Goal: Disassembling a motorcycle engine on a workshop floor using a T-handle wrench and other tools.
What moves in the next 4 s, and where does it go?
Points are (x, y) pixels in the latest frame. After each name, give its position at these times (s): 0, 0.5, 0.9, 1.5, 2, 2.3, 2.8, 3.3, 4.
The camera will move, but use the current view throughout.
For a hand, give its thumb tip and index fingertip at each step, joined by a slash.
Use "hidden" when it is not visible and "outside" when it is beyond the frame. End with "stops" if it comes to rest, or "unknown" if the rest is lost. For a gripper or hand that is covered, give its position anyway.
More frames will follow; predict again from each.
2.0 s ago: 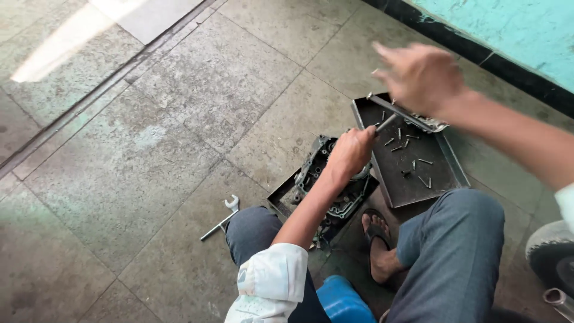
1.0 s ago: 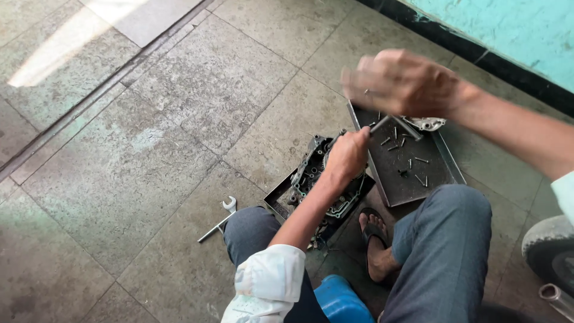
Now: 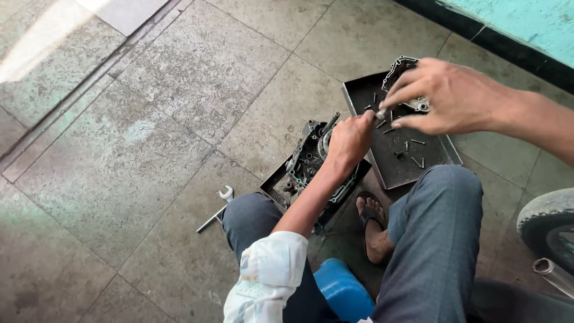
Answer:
steel T-handle wrench: (378, 116) (383, 106) (380, 110) (384, 107) (377, 98) (373, 109) (376, 107) (374, 103) (383, 114)
left hand: (373, 121)/(368, 121) (368, 122)/(365, 121) (374, 124)/(368, 123) (374, 124)/(370, 123) (370, 115)/(358, 115) (370, 116)/(360, 112) (367, 121)/(368, 121) (372, 125)/(356, 120) (376, 127)/(366, 125)
right hand: (398, 129)/(388, 107) (390, 110)/(380, 100) (390, 80)/(373, 75) (380, 70)/(379, 49) (404, 66)/(413, 43) (406, 95)/(379, 96) (374, 133)/(383, 132) (424, 112)/(396, 100) (407, 68)/(403, 37)

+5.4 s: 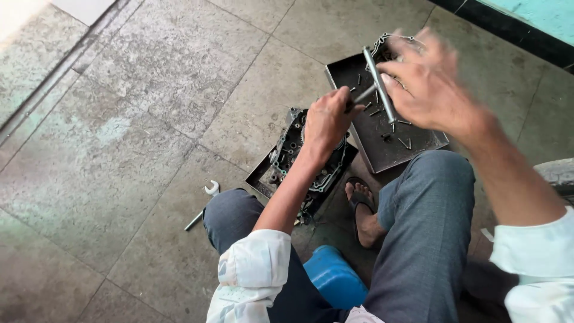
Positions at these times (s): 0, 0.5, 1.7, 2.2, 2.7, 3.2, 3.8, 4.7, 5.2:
steel T-handle wrench: (365, 94) (368, 89) (360, 91) (355, 83) (359, 95) (359, 91) (354, 90) (355, 83) (367, 89)
left hand: (362, 105)/(342, 105) (359, 109)/(355, 104) (352, 106)/(351, 104) (349, 95)/(336, 99) (353, 110)/(350, 108) (348, 104)/(341, 104) (346, 101)/(344, 88) (351, 96)/(340, 86) (363, 104)/(355, 102)
right hand: (386, 83)/(379, 71) (392, 90)/(370, 93) (373, 57)/(376, 47) (401, 63)/(383, 57) (391, 69)/(370, 64) (382, 71)/(371, 66) (391, 65)/(365, 59) (381, 70)/(371, 66) (385, 70)/(382, 67)

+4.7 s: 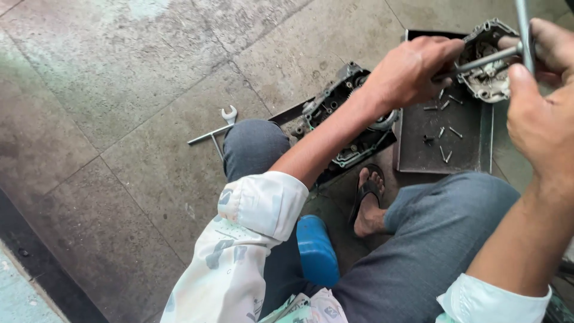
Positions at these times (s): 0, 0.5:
steel T-handle wrench: (475, 64) (477, 77)
left hand: (448, 77)/(445, 59) (457, 93)/(448, 87)
right hand: (541, 62)/(523, 51) (522, 65)/(520, 60)

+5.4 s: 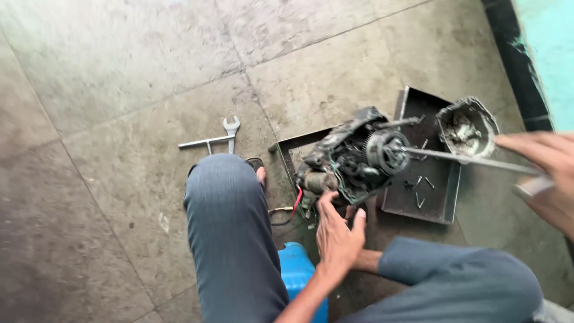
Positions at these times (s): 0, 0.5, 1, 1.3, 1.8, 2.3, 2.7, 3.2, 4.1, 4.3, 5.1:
steel T-handle wrench: (471, 160) (473, 177) (475, 194) (476, 203) (478, 208) (496, 226) (479, 211) hidden hidden hidden (446, 154)
left hand: (362, 213)/(334, 194) (334, 198)/(322, 163) unknown
right hand: (517, 184)/(502, 144) (535, 238)/(547, 226) outside (330, 235)/(347, 220) (282, 213)/(310, 192) (524, 264)/(499, 262) (525, 216)/(528, 198) outside outside outside (473, 147)/(475, 134)

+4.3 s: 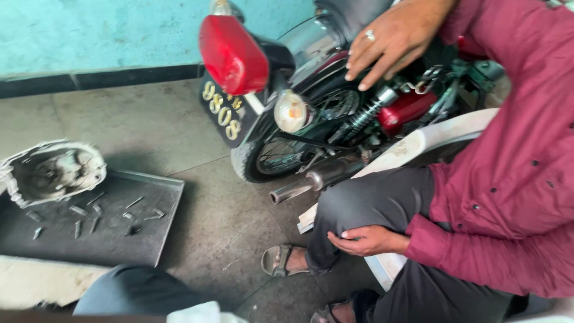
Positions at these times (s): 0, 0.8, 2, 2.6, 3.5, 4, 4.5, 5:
steel T-handle wrench: hidden (75, 250) (61, 243) (62, 249) (1, 303) outside (19, 279) (69, 228)
small metal bolt: hidden hidden hidden hidden (178, 224) (199, 183) hidden hidden
left hand: (217, 177)/(220, 165) (98, 257)/(93, 250) (81, 247)/(81, 248) (75, 257)/(68, 253) (8, 299)/(4, 296) outside (24, 284)/(19, 284) (82, 235)/(74, 229)
right hand: (379, 78)/(354, 85) (39, 257)/(35, 242) (50, 214)/(26, 207) (139, 271)/(132, 254) (177, 229)/(173, 225) (193, 180)/(194, 178) (152, 162)/(149, 159) (49, 228)/(59, 230)

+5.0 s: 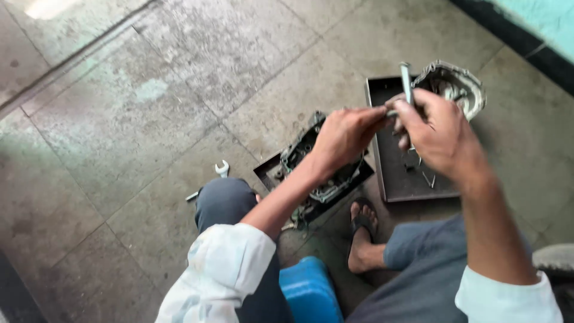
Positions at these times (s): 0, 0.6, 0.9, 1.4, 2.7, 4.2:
steel T-handle wrench: (394, 112) (393, 106) (398, 95) (389, 115) (379, 129) (394, 130)
left hand: (386, 123)/(388, 113) (397, 113)/(394, 107) (394, 116)/(397, 107) (376, 84)/(386, 40) (399, 130)/(386, 132) (402, 95)/(422, 63)
right hand: (399, 103)/(390, 105) (405, 88)/(407, 99) (395, 92)/(416, 91) (410, 109)/(414, 100) (381, 106)/(387, 107) (408, 132)/(431, 119)

